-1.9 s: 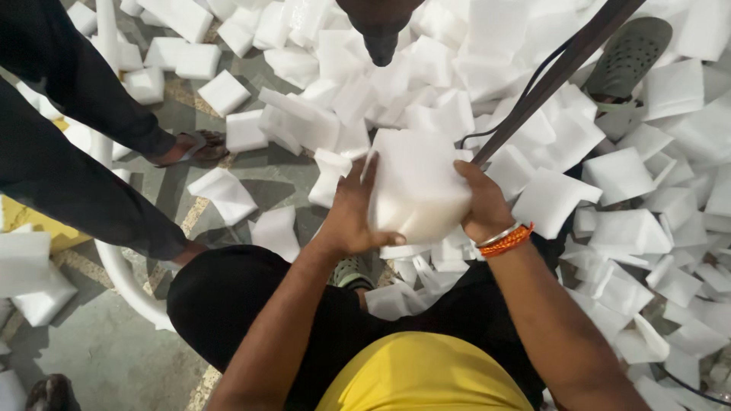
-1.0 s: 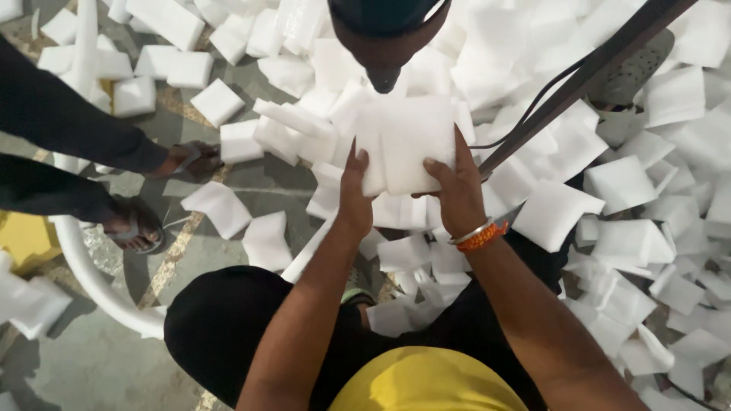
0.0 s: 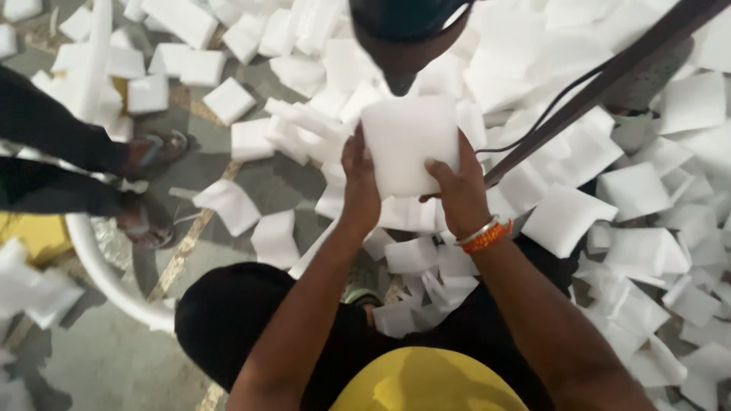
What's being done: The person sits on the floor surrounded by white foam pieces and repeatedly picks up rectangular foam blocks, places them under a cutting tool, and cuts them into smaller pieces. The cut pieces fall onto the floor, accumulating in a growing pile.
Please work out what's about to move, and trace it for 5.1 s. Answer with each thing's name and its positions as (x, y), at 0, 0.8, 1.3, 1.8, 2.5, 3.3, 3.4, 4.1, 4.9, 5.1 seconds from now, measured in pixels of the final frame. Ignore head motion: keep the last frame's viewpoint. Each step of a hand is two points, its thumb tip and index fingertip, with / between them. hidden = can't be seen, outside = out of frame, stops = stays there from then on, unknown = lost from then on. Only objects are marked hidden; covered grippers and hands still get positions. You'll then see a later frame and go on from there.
white foam corner block: (411, 146) (417, 216) (420, 219) (427, 195) (411, 129) (410, 141) (403, 163) outside hidden hidden
left hand: (366, 145)/(360, 116) (405, 230)/(376, 169) (247, 93)/(250, 83) (401, 244)/(379, 145) (362, 127)/(377, 115) (360, 125)/(366, 99) (377, 159)/(356, 140) (5, 301)/(13, 290) (330, 188)/(326, 161) (321, 192)/(324, 168)
right hand: (431, 163)/(441, 124) (435, 212)/(454, 168) (438, 211)/(443, 190) (442, 178)/(444, 156) (465, 84)/(472, 58) (441, 100)/(445, 91) (436, 129)/(436, 112) (447, 213)/(443, 205) (450, 272)/(454, 260) (459, 291)/(463, 279)

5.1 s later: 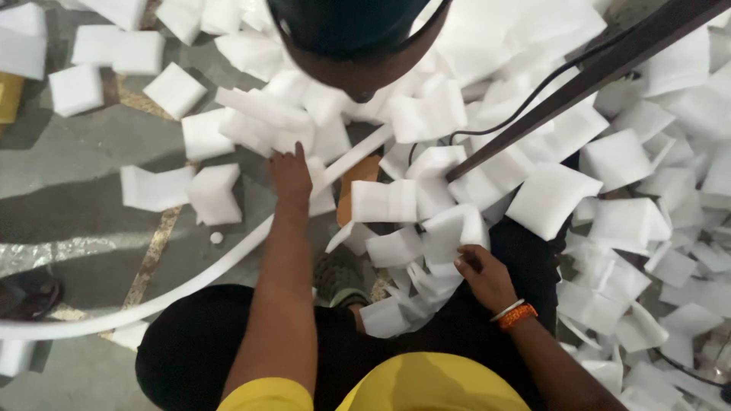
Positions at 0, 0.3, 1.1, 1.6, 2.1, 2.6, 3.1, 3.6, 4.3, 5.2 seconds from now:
L-shaped white foam piece: (320, 188) (312, 199) (451, 228) (475, 224) (478, 223) (457, 262) (421, 262) (423, 250) (411, 237) (404, 129)
large folded white foam piece: (263, 128) (263, 128) (263, 128) (263, 128) (299, 131) (239, 210) stops
small bent white foam piece: hidden hidden hidden hidden hidden (315, 188) (368, 230) (129, 31) hidden hidden
L-shaped white foam piece: hidden hidden hidden hidden hidden hidden hidden hidden (354, 201) (351, 133)
left hand: (305, 171)/(306, 145) (276, 165)/(275, 141) (433, 267)/(439, 238) (352, 157)/(357, 146) (319, 161)/(307, 157) (302, 207)/(293, 153) (378, 227)/(359, 187) (193, 53)/(69, 15) (373, 210)/(356, 162) (339, 107)/(361, 95)
right hand: (458, 264)/(460, 251) (450, 253)/(452, 243) (472, 205)/(464, 192) (478, 259)/(478, 240) (480, 252)/(479, 234) (477, 260)/(469, 226) (436, 243)/(458, 184) (434, 236)/(453, 191) (425, 205)/(445, 155) (442, 105)/(433, 80)

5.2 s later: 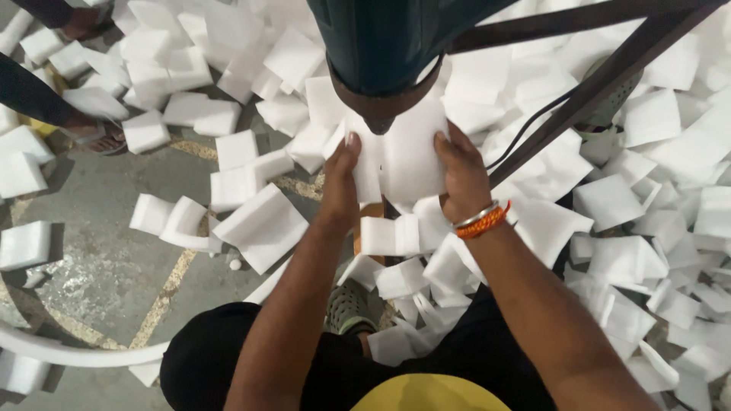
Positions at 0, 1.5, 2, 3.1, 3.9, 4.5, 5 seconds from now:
L-shaped white foam piece: (412, 151) (443, 224) (439, 205) (409, 128) (428, 239) (425, 208) (408, 129)
L-shaped white foam piece: (363, 160) (405, 233) (403, 207) (370, 137) (393, 247) (378, 212) (361, 132)
left hand: (354, 139)/(370, 129) (420, 294)/(385, 201) (406, 226)/(378, 181) (350, 130)/(348, 102) (419, 306)/(371, 215) (393, 267)/(361, 182) (343, 94)/(350, 95)
right hand: (438, 136)/(430, 116) (471, 200)/(457, 191) (462, 219)/(476, 176) (429, 129)/(450, 85) (463, 228)/(443, 208) (446, 177)/(450, 148) (441, 60)/(444, 51)

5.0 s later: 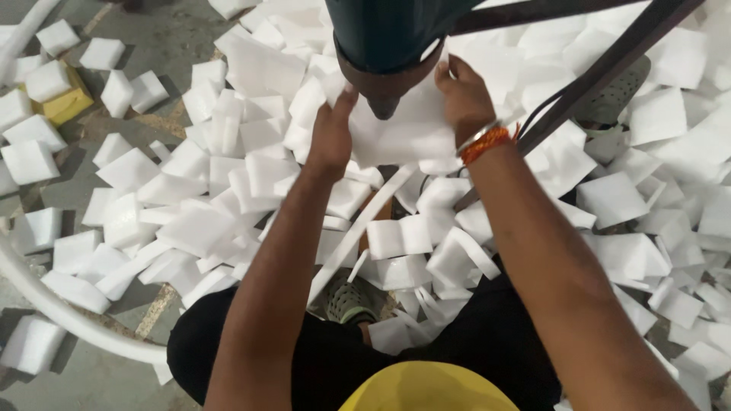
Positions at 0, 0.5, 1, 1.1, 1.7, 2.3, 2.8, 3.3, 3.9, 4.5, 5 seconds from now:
L-shaped white foam piece: (408, 126) (407, 155) (288, 209) (197, 220) hidden hidden hidden hidden hidden hidden hidden
L-shaped white foam piece: (363, 128) (363, 150) (254, 224) (152, 240) hidden hidden hidden hidden hidden hidden hidden
L-shaped white foam piece: hidden hidden hidden hidden hidden (284, 165) (312, 241) (376, 221) (380, 242) (381, 225) (377, 234)
L-shaped white foam piece: (399, 236) (399, 236) (399, 236) (399, 236) (399, 236) (399, 236) (400, 227) (431, 228) (455, 247) (426, 255) (422, 246)
left hand: (348, 89)/(354, 93) (372, 150)/(366, 133) (241, 214)/(217, 220) (131, 225)/(106, 230) (296, 214)/(298, 188) (291, 180)/(285, 159) (291, 257)/(274, 231) (373, 253)/(350, 219) (384, 248)/(361, 223) (383, 247)/(366, 212) (400, 253)/(371, 202)
right hand: (439, 62)/(442, 55) (438, 122)/(446, 102) (411, 196)/(405, 178) (420, 207)/(414, 198) (448, 281)/(446, 273) (438, 274)/(438, 261) (378, 252)/(395, 213) (455, 240)/(468, 203) (472, 252)/(498, 211) (450, 266)/(475, 219) (456, 245)/(472, 203)

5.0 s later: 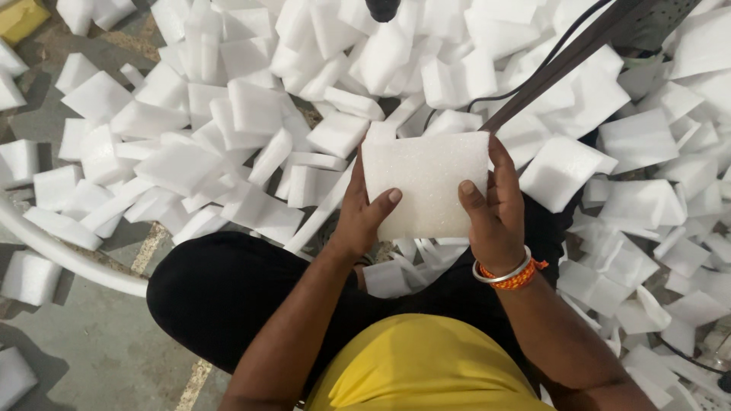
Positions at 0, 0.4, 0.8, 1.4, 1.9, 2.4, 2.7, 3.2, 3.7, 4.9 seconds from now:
L-shaped white foam piece: (377, 171) (377, 145) (363, 72) (358, 63) (371, 144) (380, 159) (369, 149) (367, 100) (365, 36) (368, 145)
L-shaped white foam piece: (427, 185) (434, 143) (428, 60) (409, 59) (416, 139) (432, 149) (417, 143) (420, 104) (424, 12) (417, 142)
left hand: (402, 193)/(371, 135) (371, 134)/(385, 122) (343, 38)/(366, 34) (325, 26)/(345, 2) (349, 126)/(346, 85) (398, 217)/(346, 116) (372, 160)/(339, 101) (367, 106)/(353, 73) outside (383, 181)/(346, 107)
right hand: (467, 184)/(487, 136) (463, 126)/(451, 110) (461, 27)/(448, 11) (438, 26)/outside (431, 119)/(439, 85) (473, 110)/(444, 105) (439, 158)/(455, 97) (445, 91)/(453, 58) outside (464, 114)/(443, 112)

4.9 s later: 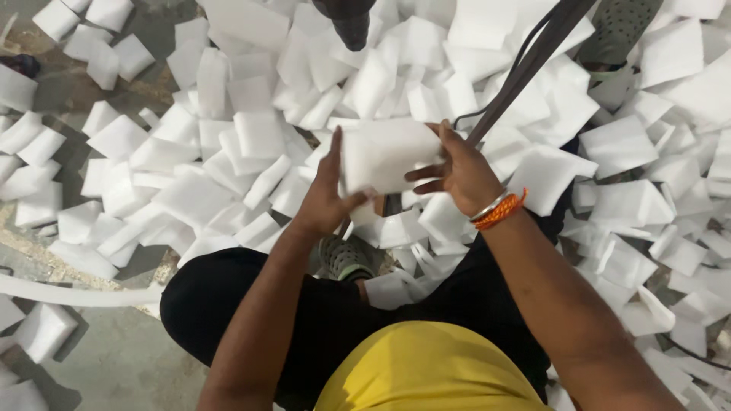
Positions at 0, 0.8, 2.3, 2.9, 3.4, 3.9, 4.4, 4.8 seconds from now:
L-shaped white foam piece: (360, 160) (323, 71) (122, 168) hidden hidden hidden hidden hidden
L-shaped white foam piece: (402, 154) (385, 54) (136, 137) hidden hidden hidden hidden hidden
L-shaped white foam piece: hidden hidden hidden (341, 202) (341, 202) (380, 184) (401, 186) (412, 160)
thin bent white foam piece: (445, 219) (445, 219) (445, 219) (445, 219) (445, 219) (478, 188) (487, 202) (492, 214)
left hand: (373, 189)/(339, 128) (278, 52)/(347, 59) (154, 187)/(154, 192) (291, 184)/(280, 154) (263, 145)/(249, 123) (375, 209)/(364, 178) (398, 187)/(388, 163) (381, 171)/(389, 140)
right hand: (442, 129)/(426, 129) (410, 52)/(415, 8) (400, 182)/(402, 163) (449, 224)/(451, 214) (462, 220)/(465, 211) (457, 180)/(491, 159) (464, 194)/(482, 189) (469, 209)/(489, 196)

